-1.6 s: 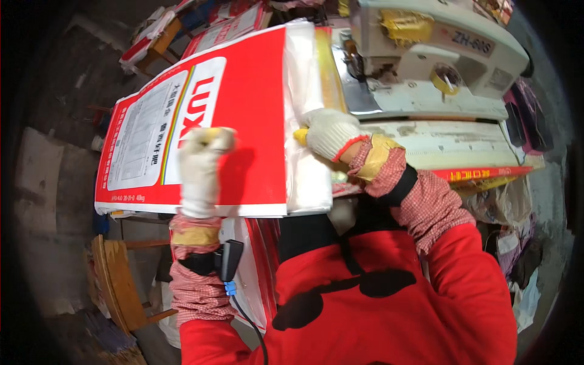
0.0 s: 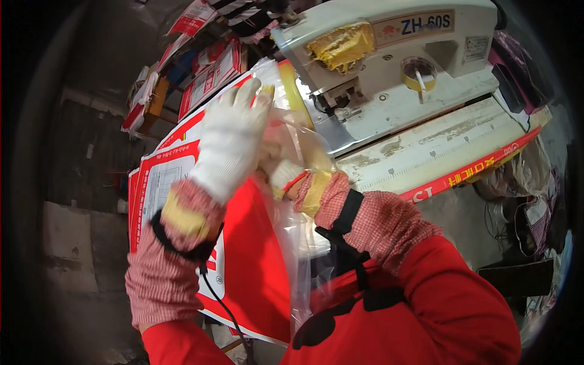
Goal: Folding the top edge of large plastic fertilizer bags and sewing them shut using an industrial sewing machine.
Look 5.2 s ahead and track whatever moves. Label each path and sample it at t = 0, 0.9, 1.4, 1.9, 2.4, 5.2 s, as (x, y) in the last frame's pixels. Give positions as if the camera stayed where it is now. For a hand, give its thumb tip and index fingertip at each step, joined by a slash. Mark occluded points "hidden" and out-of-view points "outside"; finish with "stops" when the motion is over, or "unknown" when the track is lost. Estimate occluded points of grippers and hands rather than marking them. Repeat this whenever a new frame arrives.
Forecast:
red and white LUXI fertilizer bag: (235, 246) (260, 205) (272, 218) (277, 229) (300, 219) (258, 142)
left hand: (272, 144)/(270, 95) (204, 15)/(191, 20) (205, 42)/(201, 40) (229, 50)/(226, 43) (301, 97)/(304, 92) (336, 259)/(328, 253)
right hand: (251, 178)/(241, 161) (322, 244)/(318, 239) (328, 193)/(325, 168) (291, 210)/(287, 197) (396, 223)/(392, 204) (291, 177)/(289, 175)

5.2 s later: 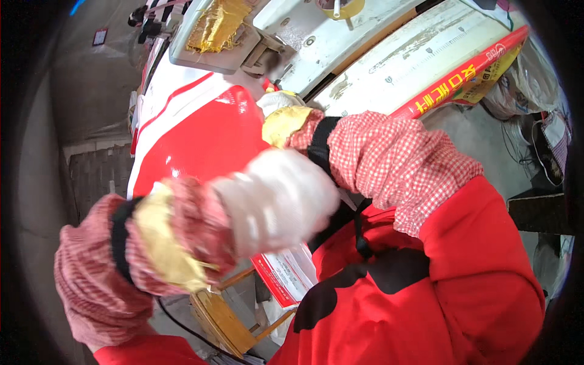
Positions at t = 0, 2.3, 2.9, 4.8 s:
red and white LUXI fertilizer bag: (201, 141) (168, 223) (195, 269) (292, 276)
left hand: (277, 229)/(270, 225) (186, 271)/(194, 257) (244, 290)/(245, 282) (344, 308)/(349, 309)
right hand: (259, 154)/(259, 151) (204, 282)/(209, 289) (147, 175)/(165, 188) (289, 232)/(290, 236)

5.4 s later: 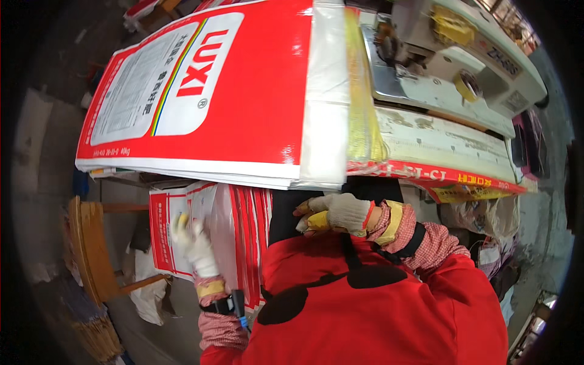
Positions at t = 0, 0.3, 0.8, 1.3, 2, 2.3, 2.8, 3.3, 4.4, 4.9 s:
red and white LUXI fertilizer bag: (214, 91) (214, 92) (214, 82) (210, 80) (212, 79) (210, 83) (221, 93) (212, 134) (255, 94) (249, 113)
left hand: (198, 221)/(184, 216) (308, 136)/(305, 128) (296, 141)/(302, 139) (305, 120)/(295, 108) (298, 103)/(281, 98) (281, 73)/(275, 75) (205, 120)/(197, 124) (296, 128)/(300, 115) outside outside
right hand: (306, 221)/(296, 215) (335, 184)/(325, 187) (322, 98)/(326, 103) (303, 72)/(304, 84) (293, 64)/(294, 78) (299, 64)/(305, 69) (247, 197)/(243, 197) (291, 54)/(290, 47) (332, 204)/(333, 204) (393, 119)/(399, 93)

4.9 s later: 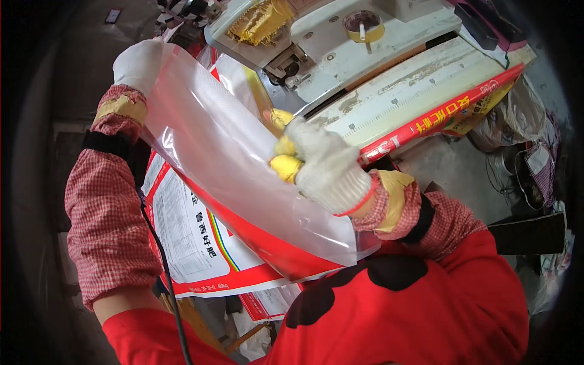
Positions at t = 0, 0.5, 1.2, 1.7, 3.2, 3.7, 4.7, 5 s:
red and white LUXI fertilizer bag: (237, 182) (245, 199) (268, 183) (258, 170) (243, 158) (239, 148) (225, 138) (210, 114)
left hand: (160, 46)/(152, 50) (175, 44)/(174, 46) (265, 83)/(269, 80) (233, 44)/(233, 40) (316, 262)/(320, 252) (319, 250)/(318, 247) (278, 223)/(271, 220) (214, 199)/(208, 191)
right hand: (282, 151)/(280, 121) (240, 172)/(245, 161) (367, 191)/(363, 162) (335, 152)/(325, 132) (291, 124)/(285, 109) (307, 194)/(297, 187) (314, 148)/(318, 134) (287, 101)/(300, 104)

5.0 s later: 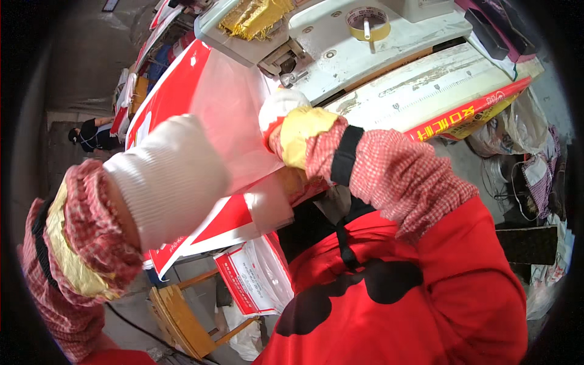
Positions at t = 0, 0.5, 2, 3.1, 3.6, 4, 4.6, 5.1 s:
red and white LUXI fertilizer bag: (201, 109) (208, 129) (249, 175) (228, 150) (226, 150) (211, 158) (229, 153) (217, 114)
left hand: (202, 205)/(197, 196) (231, 240)/(230, 223) (333, 160)/(351, 134) (246, 189)/(250, 182) (297, 144)/(294, 143) (318, 162)/(313, 155) (317, 214)/(315, 212) (308, 164)/(305, 158)
right hand: (285, 97)/(298, 101) (300, 99)/(310, 101) (315, 197)/(305, 179) (326, 222)/(327, 215) (320, 186)/(314, 173) (336, 169)/(328, 164) (310, 153)/(311, 158) (304, 125)/(311, 126)

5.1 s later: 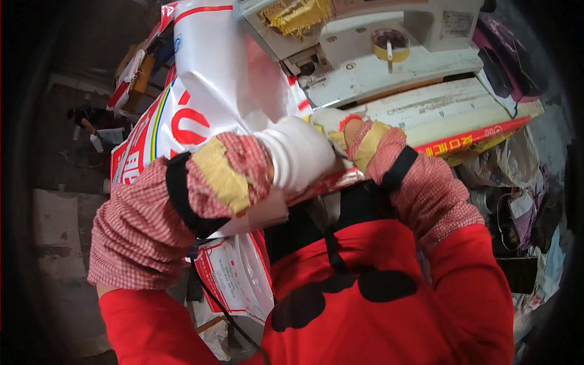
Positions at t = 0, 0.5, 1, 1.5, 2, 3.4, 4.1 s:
red and white LUXI fertilizer bag: (214, 109) (198, 99) (204, 152) (231, 171) (233, 272) (260, 278) (260, 278)
red and white LUXI fertilizer bag: (127, 177) (127, 177) (127, 177) (127, 177) (127, 177) (127, 177) (183, 159)
left hand: (302, 172)/(299, 165) (254, 109)/(255, 111) (132, 255)/(122, 249) (189, 283)/(195, 274) (260, 339)/(260, 332) (232, 296)/(222, 297) (242, 201)/(242, 197)
right hand: (299, 132)/(306, 134) (267, 131)/(271, 101) (181, 293)/(186, 282) (318, 91)/(278, 116) (234, 240)/(231, 229) (262, 271)/(260, 268) (252, 140)/(257, 150)

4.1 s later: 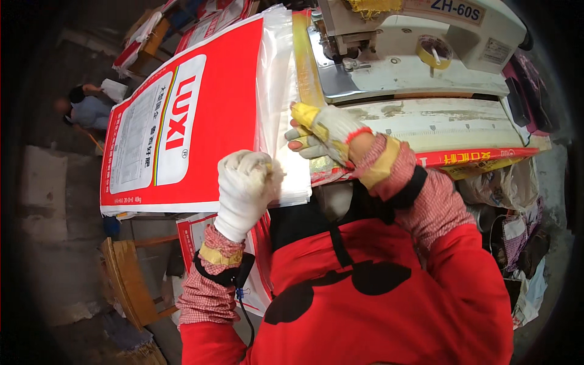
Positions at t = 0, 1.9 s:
red and white LUXI fertilizer bag: (201, 119) (165, 140)
left hand: (267, 171)/(270, 166) (271, 39)/(273, 33)
right hand: (291, 109)/(290, 121) (263, 107)/(246, 109)

